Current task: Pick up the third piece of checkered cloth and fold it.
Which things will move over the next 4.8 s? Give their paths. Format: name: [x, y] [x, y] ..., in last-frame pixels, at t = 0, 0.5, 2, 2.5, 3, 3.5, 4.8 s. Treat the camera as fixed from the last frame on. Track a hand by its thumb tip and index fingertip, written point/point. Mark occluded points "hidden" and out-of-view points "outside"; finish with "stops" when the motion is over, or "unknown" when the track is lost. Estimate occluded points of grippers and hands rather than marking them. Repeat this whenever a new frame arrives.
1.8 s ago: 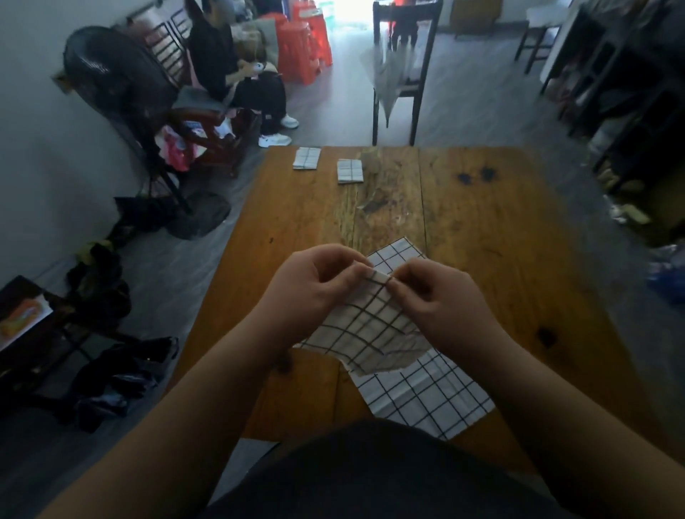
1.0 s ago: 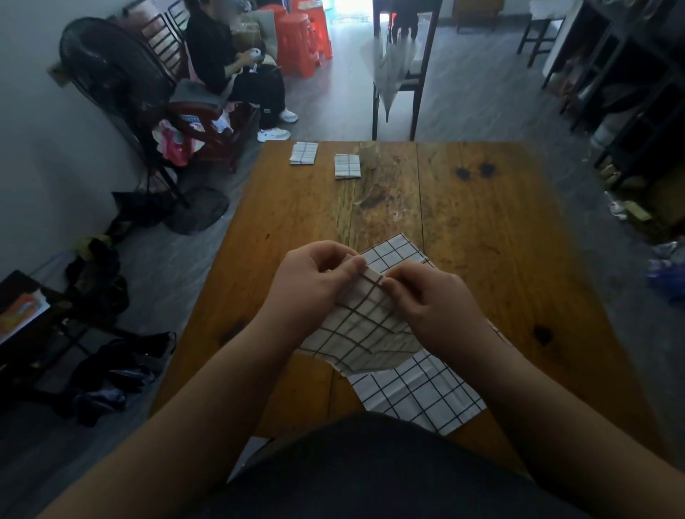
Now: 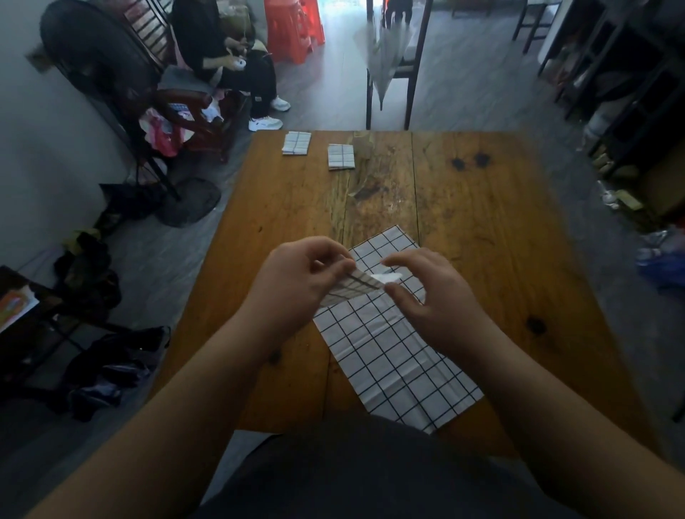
white checkered cloth with grey lines: [356, 285] [352, 319] [397, 355] [379, 310] [368, 328] [361, 333] [378, 329]
left hand: [348, 265]/[353, 267] [331, 250]/[336, 257] [366, 306]/[370, 308] [342, 306]/[349, 299] [354, 296]/[353, 306] [365, 290]/[366, 294] [332, 302]/[343, 290]
right hand: [389, 282]/[382, 263] [383, 282]/[378, 292] [416, 288]/[411, 299] [426, 265]/[419, 279] [430, 247]/[428, 226] [374, 297]/[368, 293] [405, 290]/[391, 292]

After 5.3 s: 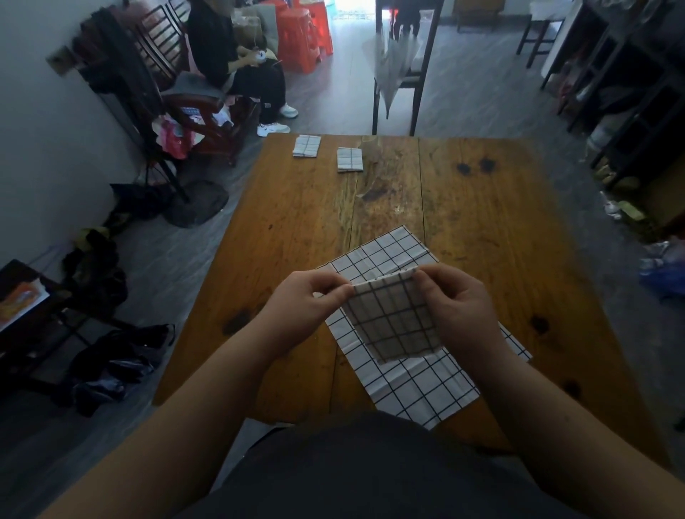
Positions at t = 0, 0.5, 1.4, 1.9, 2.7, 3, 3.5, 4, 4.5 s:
white checkered cloth with grey lines: [392, 317] [384, 316] [346, 282] [357, 291] [323, 276] [347, 296] [356, 309] [373, 317] [381, 316]
left hand: [351, 289]/[361, 290] [379, 274]/[380, 280] [319, 228]/[324, 235] [356, 263]/[361, 265] [308, 241]/[314, 245] [345, 257]/[351, 261] [347, 254]/[340, 231] [379, 288]/[382, 280] [367, 283]/[372, 281]
right hand: [418, 274]/[406, 280] [403, 281]/[393, 286] [410, 283]/[399, 288] [378, 279]/[373, 258] [411, 282]/[400, 284] [384, 289]/[377, 266] [379, 295]/[369, 298] [385, 294]/[368, 290] [388, 294]/[373, 283]

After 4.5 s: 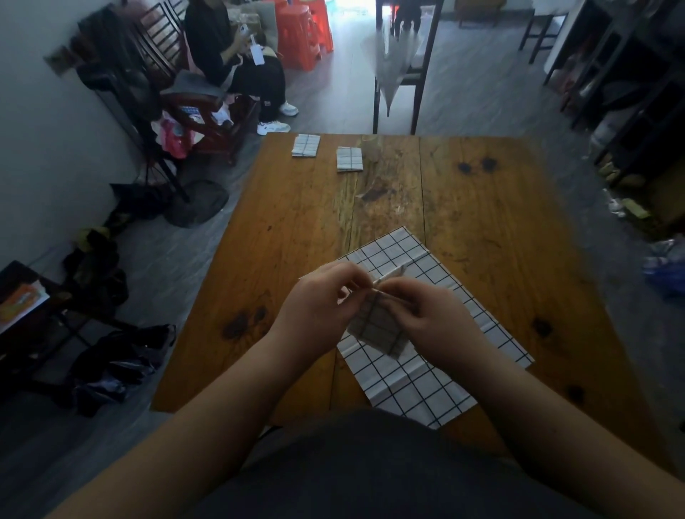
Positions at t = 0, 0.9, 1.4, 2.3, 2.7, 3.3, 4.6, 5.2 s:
white checkered cloth with grey lines: [379, 323] [377, 313] [375, 325] [375, 356] [396, 320] [376, 333] outside outside
left hand: [365, 290]/[370, 287] [353, 280]/[361, 277] [353, 284]/[361, 286] [380, 308]/[381, 315] [352, 314]/[361, 315] [373, 307]/[378, 318] outside outside
right hand: [386, 300]/[372, 290] [396, 282]/[393, 281] [399, 284]/[393, 287] [377, 302]/[375, 305] [413, 271]/[408, 277] [385, 287]/[383, 293] outside outside

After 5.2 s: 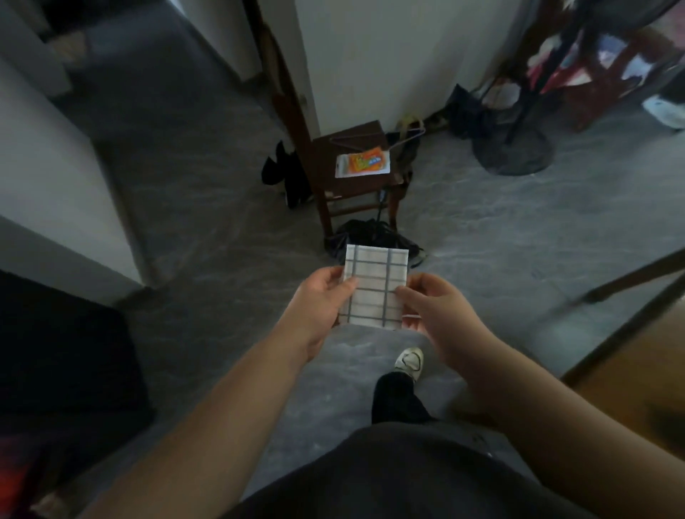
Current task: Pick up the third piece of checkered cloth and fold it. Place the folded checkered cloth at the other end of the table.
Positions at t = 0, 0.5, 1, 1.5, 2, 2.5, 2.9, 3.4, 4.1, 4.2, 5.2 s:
white checkered cloth with grey lines: [375, 286] [500, 146] [592, 63] [678, 6] outside outside outside outside outside outside outside
left hand: [353, 280]/[356, 273] [469, 148]/[480, 148] [565, 73]/[566, 77] [648, 17]/[651, 20] outside outside outside outside outside outside outside
right hand: [397, 290]/[396, 294] [514, 159]/[508, 164] [608, 82]/[600, 84] [682, 32]/[673, 35] outside outside outside outside outside outside outside

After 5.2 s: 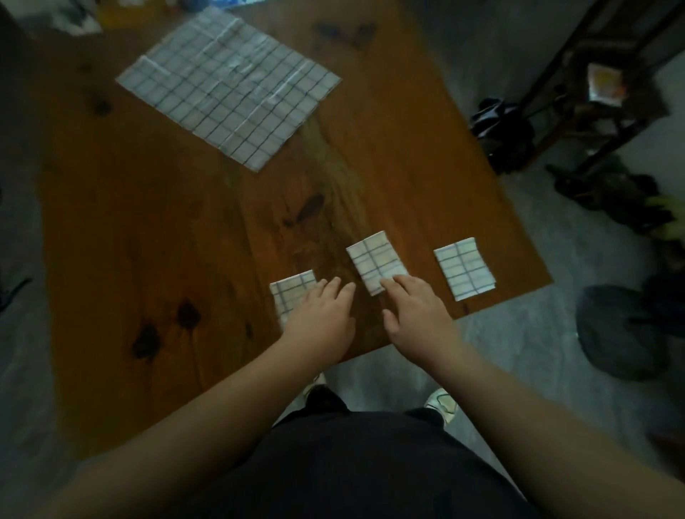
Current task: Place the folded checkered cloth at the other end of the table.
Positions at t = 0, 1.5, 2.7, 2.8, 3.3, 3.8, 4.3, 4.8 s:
left hand: [356, 310]/[353, 271] outside outside outside outside outside outside [234, 11]/[238, 36]
right hand: [384, 308]/[385, 274] outside outside outside outside outside outside [190, 7]/[181, 32]

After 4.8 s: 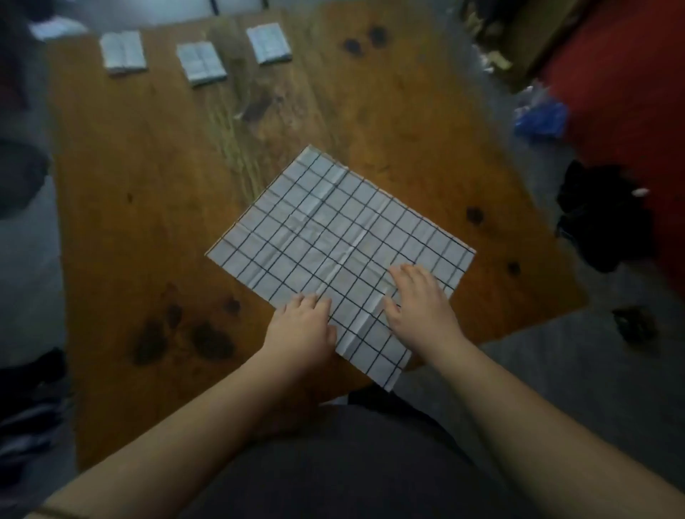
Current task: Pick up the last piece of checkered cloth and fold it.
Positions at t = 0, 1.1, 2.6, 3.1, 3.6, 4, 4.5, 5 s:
white checkered cloth with black lines: [342, 257] [311, 298] [289, 324] [299, 277] [301, 274] [295, 275] [295, 273] [283, 272]
left hand: [333, 321]/[328, 292] [288, 408]/[278, 363] [221, 405]/[227, 391] [218, 250]/[221, 254] [234, 269]/[229, 235] [268, 339]/[277, 328] [270, 335]/[275, 327] [251, 321]/[254, 319]
right hand: [386, 294]/[394, 264] [365, 380]/[354, 345] [395, 346]/[392, 338] [361, 220]/[361, 227] [343, 227]/[341, 200] [336, 321]/[329, 317] [324, 318]/[321, 317] [311, 310]/[308, 308]

